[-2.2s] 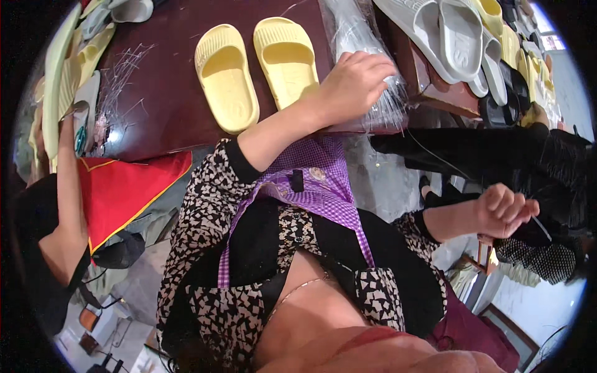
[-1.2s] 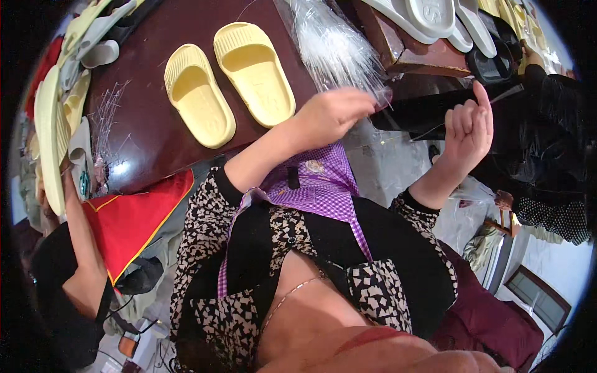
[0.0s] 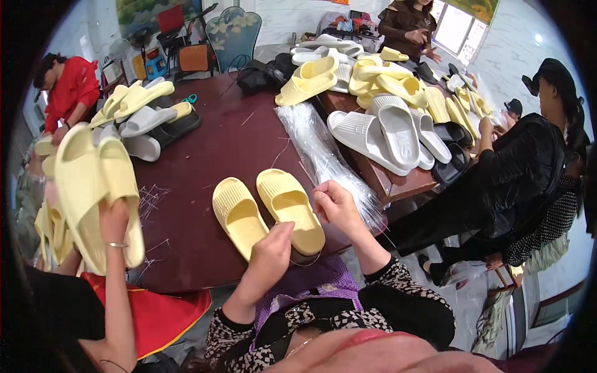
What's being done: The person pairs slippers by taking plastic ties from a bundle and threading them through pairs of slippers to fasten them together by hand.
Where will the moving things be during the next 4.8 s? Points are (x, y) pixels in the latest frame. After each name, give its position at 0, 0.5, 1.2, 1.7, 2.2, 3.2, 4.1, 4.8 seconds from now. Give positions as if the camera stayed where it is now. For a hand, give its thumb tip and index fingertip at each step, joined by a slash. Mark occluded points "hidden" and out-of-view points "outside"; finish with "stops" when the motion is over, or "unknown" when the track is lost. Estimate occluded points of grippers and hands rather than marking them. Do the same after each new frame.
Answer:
clear plastic tie: (315, 256) (355, 163) (345, 241) (329, 231) (317, 242) (287, 196) (249, 173) (259, 155)
left hand: (284, 240)/(287, 223) (264, 251)/(264, 224) (302, 241)/(302, 235) (304, 254)/(302, 248) (296, 256)/(294, 253) (271, 207)/(269, 208) (267, 208)/(266, 204) (256, 154)/(257, 151)
right hand: (318, 193)/(316, 194) (351, 176)/(347, 175) (354, 182)/(350, 181) (341, 198)/(338, 196) (318, 204)/(319, 199) (289, 150)/(296, 151) (250, 159)/(247, 157) (257, 148)/(255, 145)

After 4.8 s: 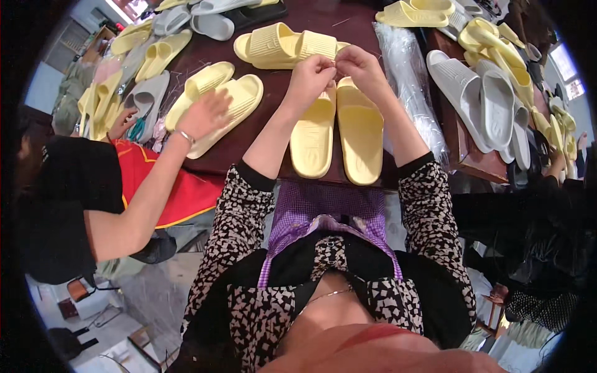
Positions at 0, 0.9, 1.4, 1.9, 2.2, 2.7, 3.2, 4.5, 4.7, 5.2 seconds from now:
yellow slipper: (313, 129) (313, 129) (313, 129) (313, 129) (313, 129) (332, 117) (486, 16) hidden hidden hidden
yellow slipper: (360, 131) (360, 131) (360, 131) (360, 131) (360, 131) (371, 120) (523, 44) hidden hidden hidden
left hand: (334, 68)/(336, 66) (335, 64)/(336, 64) (336, 65)/(336, 64) (336, 68)/(336, 67) (303, 57)/(304, 52) (288, 67)/(287, 62) (288, 72)/(288, 67) unknown
right hand: (337, 63)/(335, 60) (345, 68)/(344, 71) (344, 68)/(344, 70) (342, 69)/(342, 69) (366, 82)/(364, 73) (346, 110)/(349, 105) (506, 20)/(502, 19) (518, 364)/(497, 362) (477, 372)/(465, 369) (442, 245)/(416, 232)

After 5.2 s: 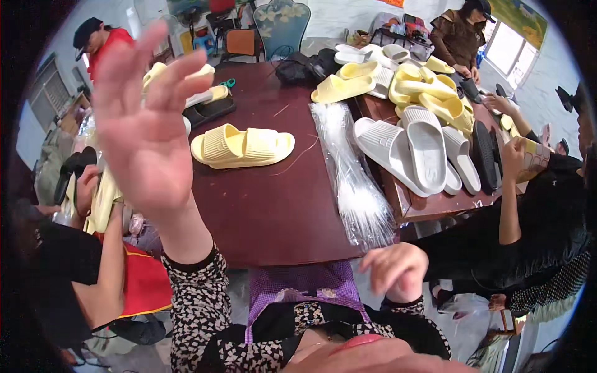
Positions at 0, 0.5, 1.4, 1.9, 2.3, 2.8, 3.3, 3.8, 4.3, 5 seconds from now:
yellow slipper: (233, 145) (230, 150) (284, 169) (243, 157) (252, 199) (266, 212) (258, 212) stops
yellow slipper: (257, 149) (252, 151) (320, 174) (355, 163) (336, 201) (304, 200) stops
clear plastic tie: hidden hidden hidden hidden hidden hidden hidden (388, 236) (390, 234) (423, 245)
left hand: (97, 139)/(131, 35) (226, 145)/(208, 135) (267, 183)/(241, 159) (226, 177)/(201, 160) (233, 195)/(231, 166) (267, 205)/(266, 177) (353, 245)/(365, 227) (367, 230)/(373, 222) (367, 222)/(368, 217) (365, 220)/(365, 214)
right hand: (413, 295)/(385, 295) (329, 260)/(320, 263) (357, 186)/(347, 179) (401, 182)/(392, 177) (355, 151)/(350, 147) (369, 199)/(374, 190) (380, 240)/(384, 237) (394, 243)/(395, 240) (399, 234)/(399, 235) (469, 252)/(466, 251)

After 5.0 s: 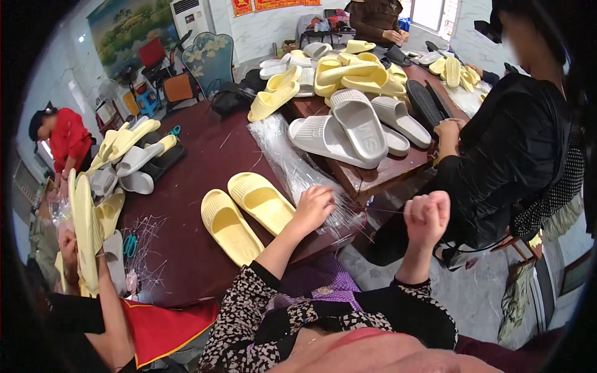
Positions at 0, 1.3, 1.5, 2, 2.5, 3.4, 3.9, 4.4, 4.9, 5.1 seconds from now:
clear plastic tie: (382, 211) (356, 207) (329, 222) (275, 246) (257, 210) (218, 209) (218, 205) (218, 183) (230, 172) (231, 175)
left hand: (333, 208)/(331, 203) (317, 237)/(321, 233) (296, 254)/(295, 248) (266, 256)/(262, 260) (253, 229)/(251, 234) (238, 224)/(238, 219) (236, 226)/(236, 224) (215, 189)/(213, 184) (230, 178)/(233, 177) (225, 177)/(228, 176)
right hand: (432, 202)/(429, 202) (433, 156)/(426, 153) (397, 127)/(392, 127) (271, 203)/(271, 199) (261, 164)/(266, 165) (212, 204)/(208, 205) (221, 201)/(217, 199) (218, 175)/(217, 173) (230, 166)/(229, 165) (233, 166)/(231, 167)

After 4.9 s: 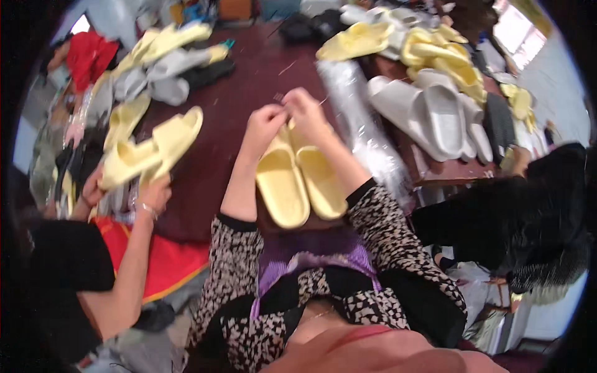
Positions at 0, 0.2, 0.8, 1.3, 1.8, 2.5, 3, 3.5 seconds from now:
clear plastic tie: (285, 108) (285, 111) (279, 112) (278, 114) (279, 113) (279, 111) (275, 119) (275, 123)
left hand: (283, 114)/(286, 114) (278, 112)/(281, 112) (272, 112)/(274, 112) (273, 113)/(273, 112) (274, 112)/(273, 113) (273, 115)/(272, 114) (270, 116)/(271, 117) (272, 121)/(272, 122)
right hand: (287, 102)/(286, 100) (291, 103)/(288, 103) (287, 115)/(287, 115) (286, 118)/(285, 116) (286, 118)/(285, 116) (285, 117)/(285, 114) (281, 122)/(284, 123) (280, 123)/(282, 123)

